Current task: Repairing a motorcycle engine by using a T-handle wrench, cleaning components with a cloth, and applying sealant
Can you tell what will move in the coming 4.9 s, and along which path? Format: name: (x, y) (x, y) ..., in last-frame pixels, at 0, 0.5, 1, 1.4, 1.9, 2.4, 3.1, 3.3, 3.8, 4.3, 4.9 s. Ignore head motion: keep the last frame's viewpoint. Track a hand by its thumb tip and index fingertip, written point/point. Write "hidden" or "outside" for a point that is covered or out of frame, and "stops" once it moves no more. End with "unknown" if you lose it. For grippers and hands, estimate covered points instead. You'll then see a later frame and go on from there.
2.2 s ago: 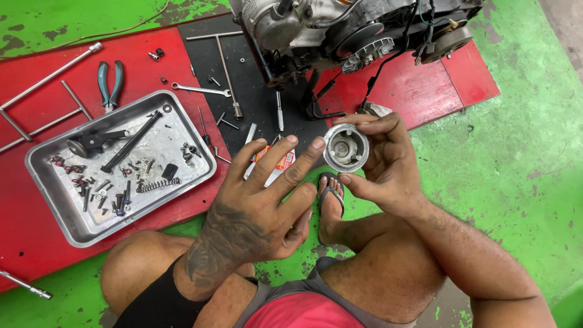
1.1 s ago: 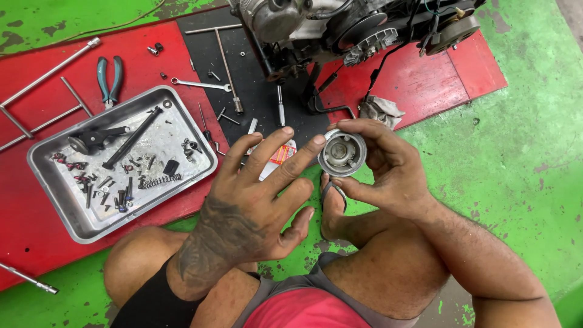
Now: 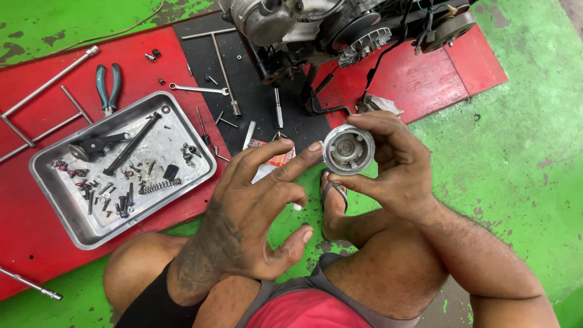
round silver metal engine cap: (348, 149) (354, 150) (351, 150) (347, 149) (337, 135) (337, 143) (338, 154) (332, 162) (335, 162) (340, 157) (330, 147)
left hand: (309, 226)/(297, 203) (315, 213)/(310, 194) (307, 217)/(304, 196) (309, 212)/(303, 191) (289, 209)/(281, 188) (303, 207)/(302, 188) (291, 204)/(300, 165) (292, 199)/(303, 163) (290, 194)/(309, 159) (294, 202)/(316, 168) (294, 203)/(305, 154)
right hand: (331, 180)/(352, 121) (334, 180)/(363, 123) (333, 181)/(359, 123) (328, 175)/(353, 125) (326, 173)/(329, 109) (332, 174)/(339, 121) (331, 186)/(348, 133) (325, 192)/(343, 143) (327, 196)/(347, 144) (330, 189)/(353, 139) (328, 185)/(323, 120)

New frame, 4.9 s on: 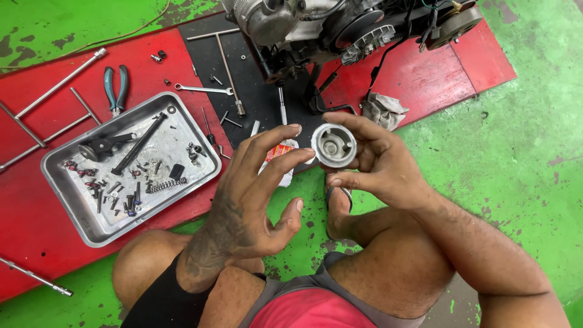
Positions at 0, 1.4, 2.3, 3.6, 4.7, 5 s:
round silver metal engine cap: (333, 145) (342, 152) (332, 150) (341, 154) (337, 151) (326, 149)
left hand: (297, 202)/(308, 153) (300, 202)/(319, 164) (295, 203)/(306, 151) (302, 207)/(321, 170) (292, 203)/(308, 171) (279, 189)/(290, 145)
right hand: (332, 183)/(326, 118) (333, 182)/(360, 138) (330, 180)/(338, 126) (334, 182)/(358, 138) (327, 180)/(353, 133) (330, 182)/(325, 123)

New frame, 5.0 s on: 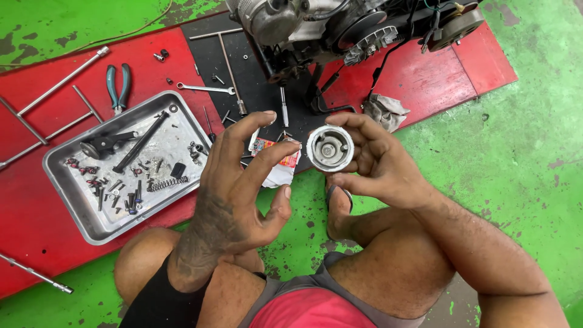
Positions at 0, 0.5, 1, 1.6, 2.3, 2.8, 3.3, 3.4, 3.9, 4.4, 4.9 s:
round silver metal engine cap: (330, 149) (334, 157) (339, 159) (348, 152) (334, 165) (344, 157) (352, 158) (353, 158) (357, 148) (369, 143) (368, 149)
left hand: (283, 188)/(294, 144) (291, 196)/(303, 155) (298, 200)/(314, 151) (308, 199)/(320, 158) (292, 189)/(318, 144) (301, 199)/(318, 146) (314, 214)/(330, 157) (315, 216)/(331, 157) (329, 231)/(341, 175) (318, 213)/(330, 150) (327, 220)/(337, 150)
right hand: (333, 181)/(329, 122) (334, 188)/(340, 133) (331, 190)/(356, 145) (336, 179)/(369, 138) (330, 196)/(351, 149) (328, 186)/(367, 143) (344, 172)/(381, 146) (348, 178)/(383, 149) (349, 160)/(385, 146) (352, 160)/(406, 137) (352, 161)/(400, 143)

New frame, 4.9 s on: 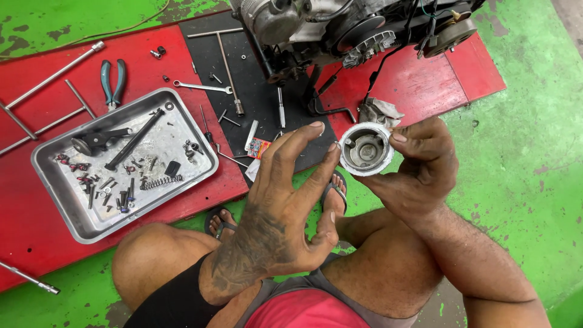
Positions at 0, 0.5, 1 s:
round silver metal engine cap: (366, 149) (362, 148) (387, 126)
left hand: (326, 218)/(339, 149) (335, 229)/(339, 164) (203, 175)/(216, 128)
right hand: (351, 161)/(398, 143) (352, 161)/(390, 150) (363, 146)/(425, 93)

